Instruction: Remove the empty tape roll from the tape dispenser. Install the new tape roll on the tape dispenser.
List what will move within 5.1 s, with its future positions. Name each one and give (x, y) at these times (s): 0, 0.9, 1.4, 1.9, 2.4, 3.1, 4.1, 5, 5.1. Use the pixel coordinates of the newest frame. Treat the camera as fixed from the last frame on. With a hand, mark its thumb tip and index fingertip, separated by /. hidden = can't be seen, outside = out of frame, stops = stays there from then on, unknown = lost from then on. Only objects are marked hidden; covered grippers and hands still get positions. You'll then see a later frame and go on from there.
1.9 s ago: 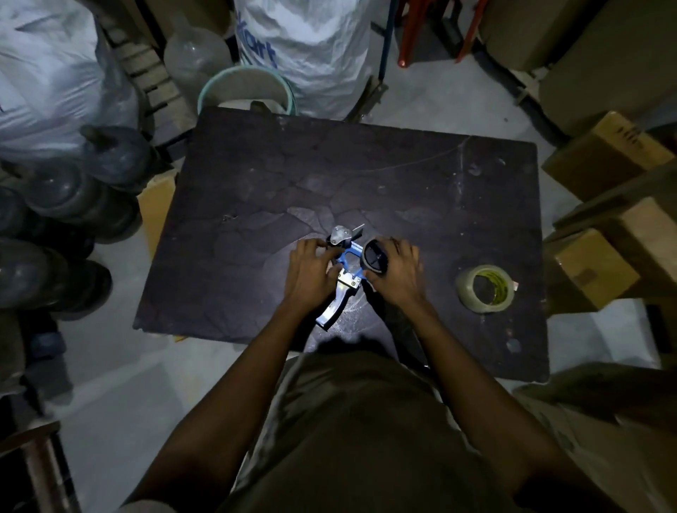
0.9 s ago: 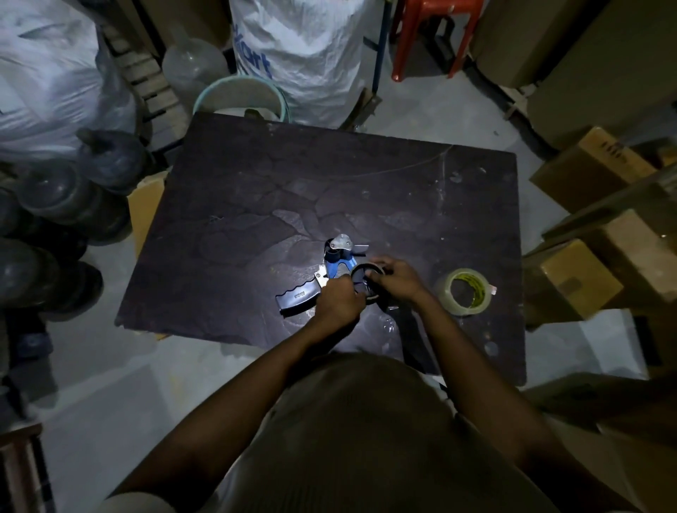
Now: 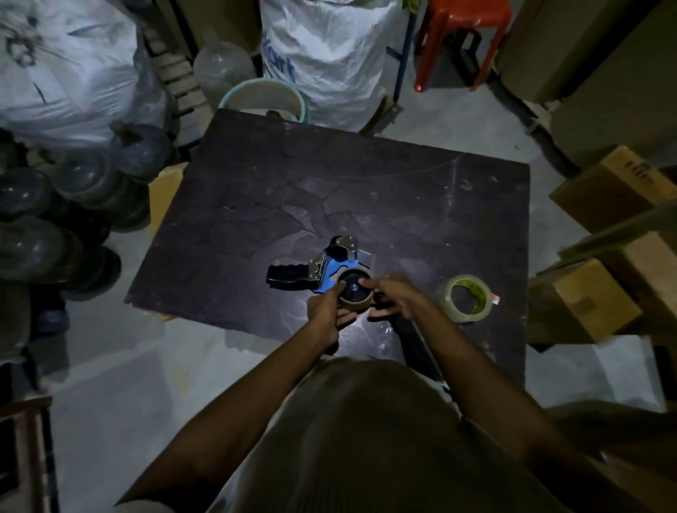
blue and black tape dispenser: (330, 272) (327, 274) (328, 273) (327, 272) (323, 275) (323, 276) (325, 273) (341, 260) (346, 257)
empty cardboard tape core: (355, 288) (351, 294) (353, 291) (351, 293) (350, 295) (353, 289) (357, 287) (419, 246) (419, 246)
left hand: (345, 286)/(346, 294) (340, 293)/(337, 299) (343, 295)/(339, 301) (344, 300)/(338, 302) (344, 300)/(335, 302) (347, 296)/(339, 300) (343, 298)/(340, 290) (373, 276)/(372, 272) (380, 276)/(378, 271)
right hand: (360, 284)/(365, 291) (356, 293)/(360, 298) (356, 294)/(367, 293) (353, 298)/(367, 298) (357, 303)/(362, 302) (356, 294)/(363, 295) (365, 296)/(373, 283) (449, 271)/(496, 273) (439, 281)/(503, 280)

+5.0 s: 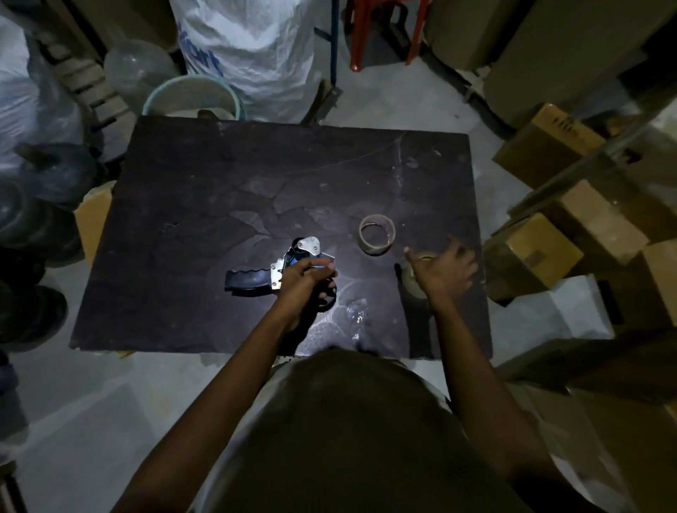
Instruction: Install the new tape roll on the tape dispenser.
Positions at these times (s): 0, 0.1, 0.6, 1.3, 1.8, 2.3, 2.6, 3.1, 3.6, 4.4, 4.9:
blue and black tape dispenser: (288, 269) (292, 265) (289, 262) (259, 283) stops
full roll of clear tape: (419, 274) (419, 274) (381, 248) (296, 268) (306, 263) (323, 290) (315, 279) (314, 279) (314, 282) (310, 287) (312, 290)
left hand: (333, 271)/(332, 267) (340, 270)/(337, 266) (342, 259)/(338, 260) (285, 268)/(292, 274) (305, 290)/(287, 259) (311, 307)/(301, 285) (294, 293)/(297, 287) (291, 302)/(298, 289) (296, 302)/(295, 294) (302, 299)/(295, 287) (304, 299)/(296, 282)
right hand: (407, 252)/(451, 246) (399, 263)/(458, 251) (365, 265)/(404, 217) (322, 298)/(314, 241) (311, 286)/(315, 270) (317, 319)/(311, 258) (295, 305)/(313, 257) (292, 305)/(317, 257) (301, 315)/(311, 254) (294, 317)/(316, 259) (301, 324)/(319, 260)

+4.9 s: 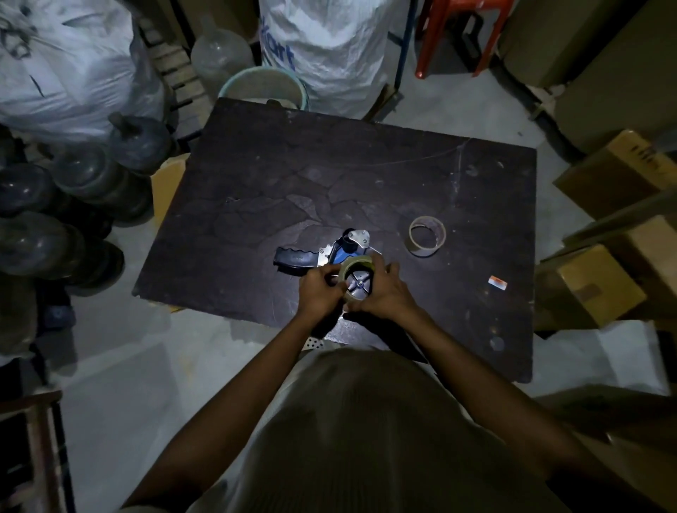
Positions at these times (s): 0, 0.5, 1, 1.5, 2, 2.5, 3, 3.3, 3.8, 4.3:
blue and black tape dispenser: (334, 258) (332, 257) (345, 263) (345, 263) (345, 263) (345, 263) (345, 263) (345, 263) (345, 263) (342, 275)
full roll of clear tape: (359, 278) (358, 273) (368, 278) (361, 267) (357, 286) (354, 278) (365, 285) (367, 289) (366, 295) (369, 294)
left hand: (348, 286)/(343, 269) (347, 278)/(340, 275) (353, 283)/(344, 280) (349, 287)/(351, 293) (373, 314)/(353, 250) (365, 296)/(350, 253) (392, 296)/(346, 267) (392, 303)/(347, 269) (390, 316)/(355, 285) (326, 288)/(317, 268)
right hand: (343, 309)/(368, 251) (346, 302)/(367, 248) (360, 312)/(374, 255) (368, 291)/(370, 245) (374, 284)/(361, 262) (378, 285)/(378, 268) (376, 282)/(376, 270) (380, 280)/(375, 269) (375, 289)/(373, 282) (383, 291)/(382, 277)

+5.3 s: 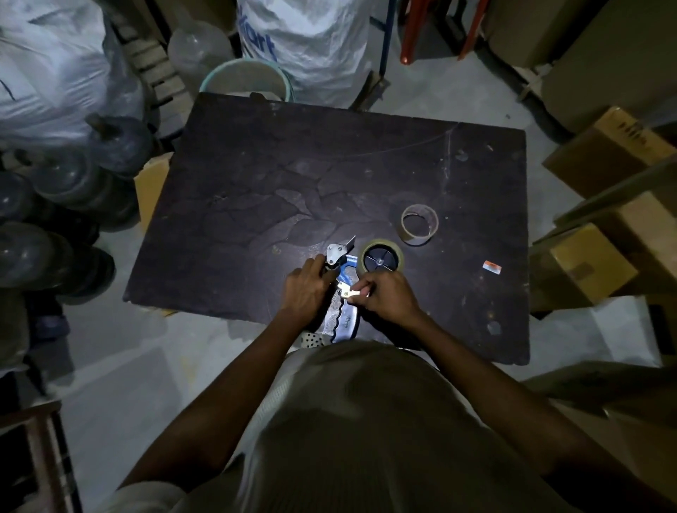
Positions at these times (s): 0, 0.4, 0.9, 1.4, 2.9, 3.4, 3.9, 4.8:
blue and black tape dispenser: (348, 279) (347, 279) (348, 278) (356, 283) stops
left hand: (329, 290)/(332, 274) (326, 275)/(328, 281) (332, 257)/(329, 251) (352, 266)/(345, 269) (354, 269)/(354, 266) (358, 266)/(352, 267) (361, 265)/(355, 272) (355, 273)/(348, 267)
right hand: (350, 301)/(355, 291) (352, 300)/(357, 289) (353, 271)/(394, 243) (371, 289)/(376, 236) stops

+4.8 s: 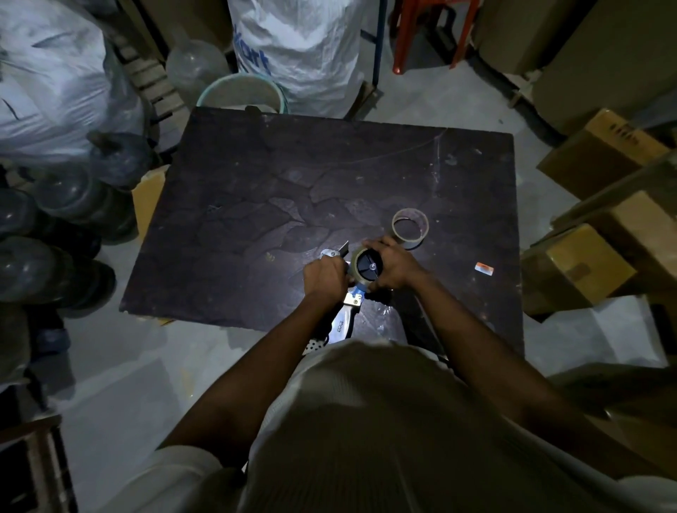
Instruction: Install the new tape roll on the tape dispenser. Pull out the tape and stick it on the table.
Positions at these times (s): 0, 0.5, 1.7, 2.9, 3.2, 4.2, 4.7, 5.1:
blue and black tape dispenser: (352, 289) (352, 289) (346, 296) (340, 283) (336, 275) (350, 264) (352, 266) (368, 255)
full roll of clear tape: (367, 267) (368, 268) (361, 269) (352, 254) (339, 242) (359, 229) (359, 231) (379, 222)
left hand: (347, 278)/(340, 272) (338, 274)/(335, 276) (341, 280)/(332, 276) (324, 267)/(319, 268) (322, 266)/(320, 268) (322, 289)/(318, 298) (318, 292)/(311, 299) (304, 309)/(294, 318)
right hand: (369, 293)/(367, 241) (369, 298)/(368, 243) (343, 279)/(343, 276) (335, 307)/(334, 308) (350, 284)/(347, 294) (364, 273)/(363, 280) (368, 275)/(366, 285) (376, 267)/(374, 280)

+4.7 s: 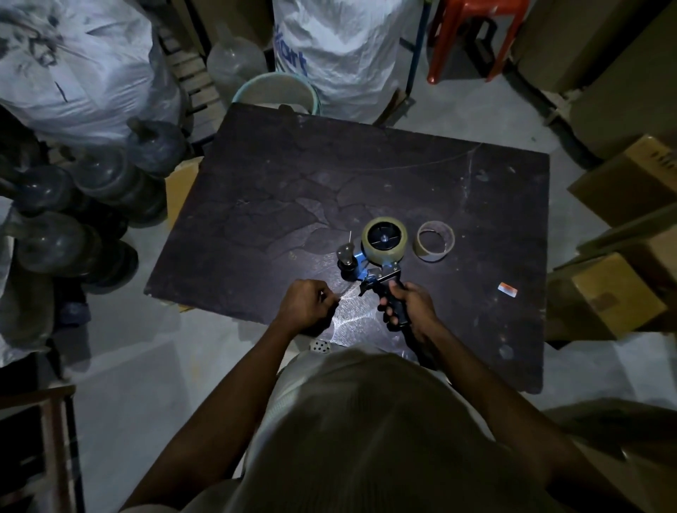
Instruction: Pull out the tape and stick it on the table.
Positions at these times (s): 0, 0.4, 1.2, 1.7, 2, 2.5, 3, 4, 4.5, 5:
blue and black tape dispenser: (373, 273) (390, 264) (385, 270) (379, 269) (378, 268) (383, 269) (386, 267) (412, 271) (411, 354) (381, 351)
full roll of clear tape: (384, 239) (405, 232) (401, 238) (404, 233) (403, 235) (400, 238) (401, 238) (424, 229) (436, 332) (396, 326)
left hand: (337, 295)/(329, 302) (322, 311)/(312, 319) (302, 262)/(295, 261) (302, 258)/(295, 259) (299, 259)/(294, 260) (302, 257)/(296, 257) (297, 258)/(303, 260) (341, 238)/(341, 240) (392, 279)/(387, 276) (387, 281)/(381, 266)
right hand: (389, 284)/(385, 294) (398, 277)/(394, 289) (391, 257)/(413, 238) (374, 303)/(365, 230) (374, 287)/(368, 234) (368, 289)/(396, 232) (380, 296)/(384, 291) (415, 303)/(444, 275) (401, 377)/(447, 364) (367, 379)/(394, 356)

